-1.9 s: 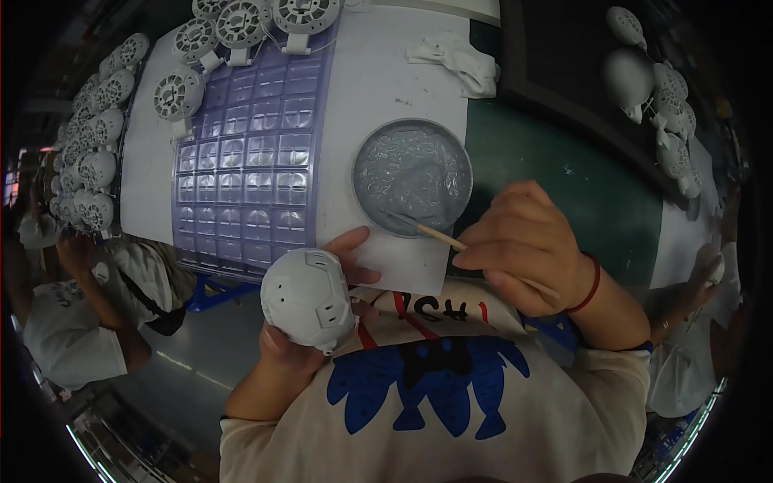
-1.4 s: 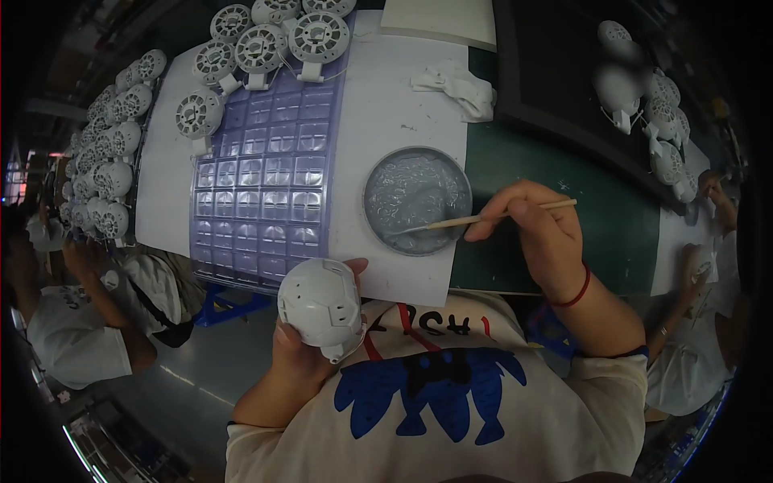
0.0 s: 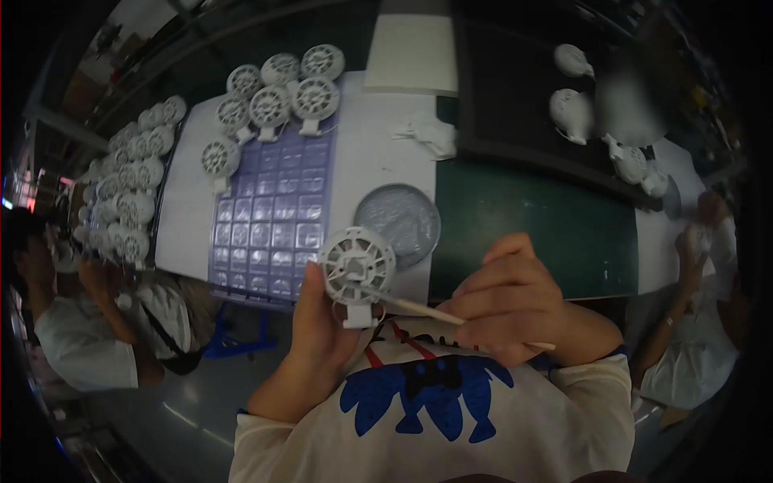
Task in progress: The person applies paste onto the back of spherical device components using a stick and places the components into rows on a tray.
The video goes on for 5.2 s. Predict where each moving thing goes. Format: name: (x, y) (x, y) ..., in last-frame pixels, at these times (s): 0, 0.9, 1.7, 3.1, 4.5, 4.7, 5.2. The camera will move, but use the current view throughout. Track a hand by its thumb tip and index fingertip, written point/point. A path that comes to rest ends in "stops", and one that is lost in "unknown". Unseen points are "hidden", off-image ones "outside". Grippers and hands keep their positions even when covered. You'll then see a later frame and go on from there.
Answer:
wooden-handled paste brush: (457, 320) (542, 210) (577, 71) (421, 256) (413, 276) (396, 302) (404, 301)
white spherical device component: (358, 264) (247, 207) (250, 150) stops
white spherical device component: (570, 111) (570, 111) (563, 106) (326, 317) (313, 259) (320, 258) (324, 249)
left hand: (288, 263)/(348, 245) (275, 230)/(229, 187) (253, 165)/(227, 146) (318, 347)/(336, 281) (339, 291)/(295, 226) (343, 289)/(299, 223) (346, 280)/(307, 220)
right hand: (476, 328)/(461, 337) (593, 283)/(565, 268) (569, 122)/(567, 86) (455, 265)/(439, 264) (440, 312)/(425, 316) (414, 325)/(402, 330) (438, 329)/(414, 321)

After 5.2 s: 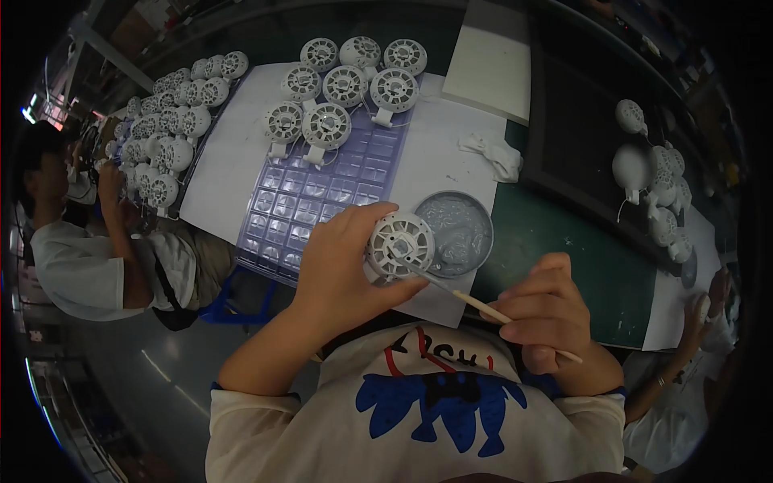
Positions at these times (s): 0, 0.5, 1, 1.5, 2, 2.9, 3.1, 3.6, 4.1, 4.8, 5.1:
wooden-handled paste brush: (493, 313) (628, 151) (642, 130) hidden hidden (502, 250) (506, 277) (495, 287) (495, 247) (444, 322) (456, 326)
white spherical device component: (401, 245) (381, 128) stops
white spherical device component: (630, 167) (630, 167) (626, 166) hidden hidden (441, 319) (362, 305) (385, 294) (382, 298) (385, 271) (387, 271)
left hand: (418, 281)/(395, 213) (393, 148)/(364, 105) (409, 202)/(342, 69) outside/(44, 223) outside (449, 380)/(447, 269) (353, 351)/(370, 271) (376, 314)/(403, 271) (379, 338)/(388, 271) (407, 310)/(375, 241) (409, 307)/(376, 243)
right hand: (519, 343)/(498, 332) (616, 194)/(618, 167) (628, 181)/(631, 145) (605, 177)/(640, 157) unknown

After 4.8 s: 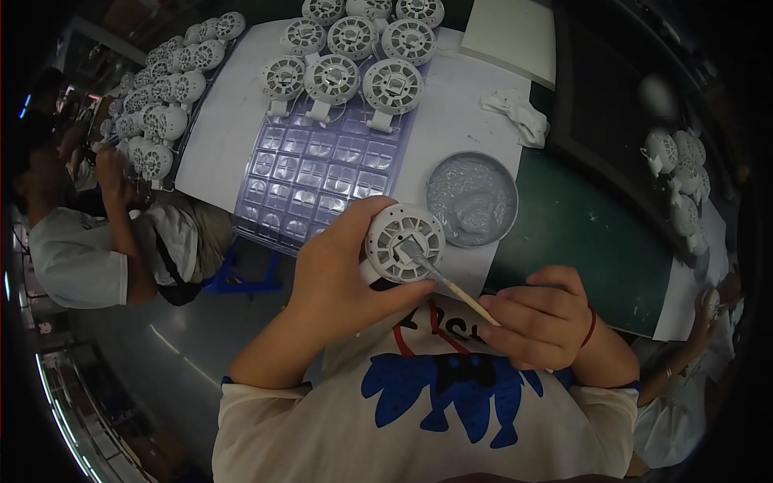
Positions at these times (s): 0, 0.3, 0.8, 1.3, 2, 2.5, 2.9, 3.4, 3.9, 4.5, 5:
wooden-handled paste brush: (471, 303) (488, 311) (666, 176) (688, 147) (548, 191) (519, 275) (533, 240) (542, 237) (476, 300) (520, 278) (627, 201)
white spherical device component: (405, 243) (407, 243) (257, 137) (260, 129) stops
white spherical device component: (661, 150) (661, 150) (661, 150) (670, 153) (478, 255) (361, 242) (367, 249) (387, 245) (416, 237) (421, 245) (314, 142)
left hand: (429, 288)/(392, 208) (430, 285)/(393, 209) (279, 149)/(239, 127) (271, 143)/(226, 108) (456, 310)/(468, 198) (340, 263)/(374, 204) (363, 286)/(372, 212) (405, 284)/(378, 193) (431, 276)/(406, 194) (438, 282)/(413, 203) (330, 164)/(288, 120)
right hand: (500, 331)/(492, 328) (515, 342)/(506, 332) (647, 239)/(647, 209) (658, 178)/(681, 144) (498, 334)/(512, 289) (527, 292)/(516, 282) (539, 243)/(521, 245) (556, 257)/(543, 248) (498, 327)/(490, 322) (565, 309)/(541, 307) (620, 240)/(619, 228)

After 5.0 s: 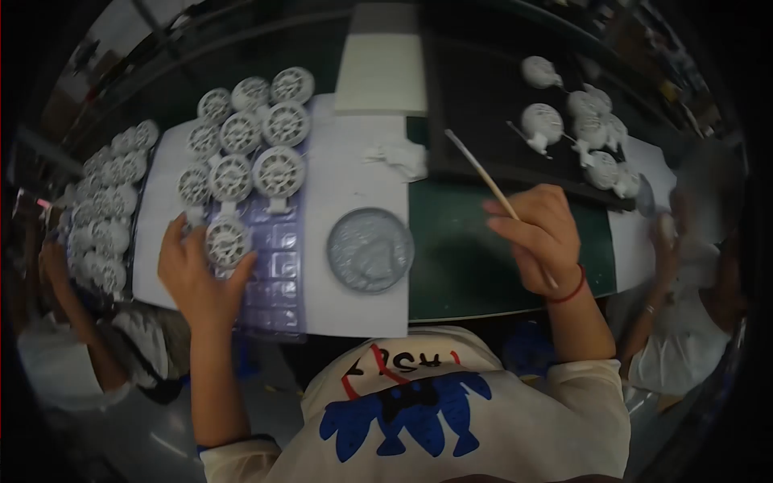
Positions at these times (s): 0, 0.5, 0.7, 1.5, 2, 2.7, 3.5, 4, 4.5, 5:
wooden-handled paste brush: (500, 199) (543, 93) (518, 137) (424, 282) (420, 262) (417, 290) (391, 316) (527, 115) (547, 77) (394, 259)
white spherical device component: (541, 123) (537, 117) (491, 166) (262, 335) (284, 332) (295, 302) (283, 282) (274, 228) stops
white spherical device component: hidden hidden hidden hidden (544, 119) (544, 119) (544, 119) (544, 119) (535, 114) (359, 318)
left hand: (245, 255)/(202, 228) (245, 264)/(169, 233) (337, 360)/(240, 311) (248, 371)/(253, 294) (286, 365)/(278, 295) (326, 330)/(277, 267) (309, 315)/(268, 260) (291, 247)/(250, 212) (298, 268)/(195, 208) (388, 377)/(351, 258)
right hand: (507, 236)/(496, 228) (535, 137)/(538, 107) (481, 189)/(499, 163) (442, 294)/(429, 292) (428, 250)/(418, 267) (438, 313)/(416, 310) (420, 341)/(395, 344) (529, 152)/(518, 124) (539, 133)/(533, 92) (381, 371)/(366, 335)

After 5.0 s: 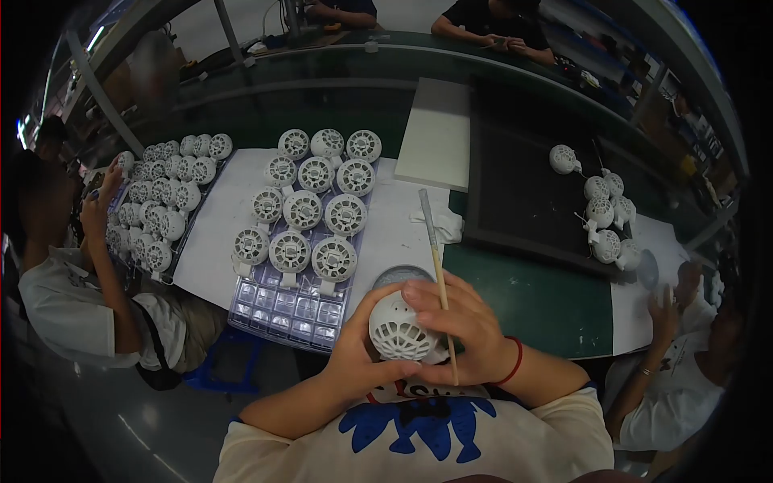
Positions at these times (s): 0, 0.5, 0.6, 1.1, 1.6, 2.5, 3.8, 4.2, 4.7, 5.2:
wooden-handled paste brush: (440, 280) (448, 291) (454, 292) (464, 258) (457, 290) (453, 293) (523, 245) (570, 165) (471, 248) (451, 295)
white spherical device component: (402, 326) (337, 333) (329, 341) (329, 334) (344, 343) (358, 323) (229, 292) (238, 286) stops
white spherical device component: hidden hidden hidden hidden hidden (570, 202) (570, 202) (569, 201) (457, 314) (323, 317)
left hand: (417, 370)/(403, 284) (302, 346)/(342, 303) (301, 357)/(339, 306) (317, 385)/(335, 297) (326, 386)/(352, 311) (372, 346)/(357, 290) (241, 296)/(211, 282) (263, 301)/(200, 284) (435, 371)/(429, 298) (310, 333)/(329, 294)
right hand: (413, 365)/(417, 322) (477, 309)/(462, 299) (475, 303)/(460, 298) (472, 261)/(460, 261) (468, 292)/(459, 295) (466, 309)/(457, 305) (520, 277)/(516, 261) (558, 206)/(565, 174) (452, 338)/(460, 311) (466, 301)/(451, 301)

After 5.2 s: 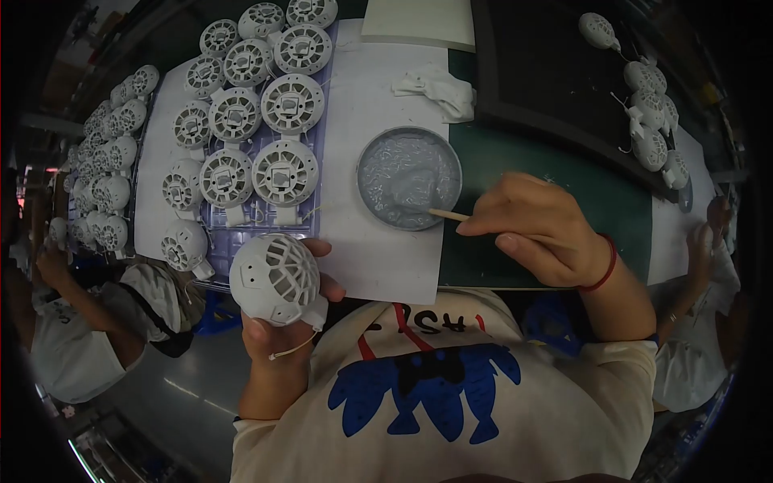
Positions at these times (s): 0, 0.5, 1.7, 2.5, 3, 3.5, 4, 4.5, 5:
wooden-handled paste brush: (473, 221) (483, 201) (425, 322) hidden hidden (467, 223) (465, 229) (470, 204) (501, 159)
white spherical device component: (275, 279) (277, 270) (336, 268) (221, 243) stops
white spherical device component: hidden hidden hidden (598, 89) (585, 103) (311, 323) (338, 305) (338, 300) (317, 282)
left hand: (249, 330)/(283, 232) (268, 324)/(279, 230) (368, 304)/(319, 229) (244, 255)/(190, 236) (260, 301)/(153, 290) (316, 385)/(311, 258) (315, 330)/(361, 260) (318, 326)/(357, 255) (356, 321)/(305, 229)
right hand: (501, 234)/(473, 230) (488, 200)/(465, 213) (458, 338)/(439, 337) (594, 106)/(590, 70) (567, 127)/(597, 71) (502, 310)/(478, 262) (490, 233)/(472, 238) (498, 168)/(470, 204) (537, 180)/(507, 173)

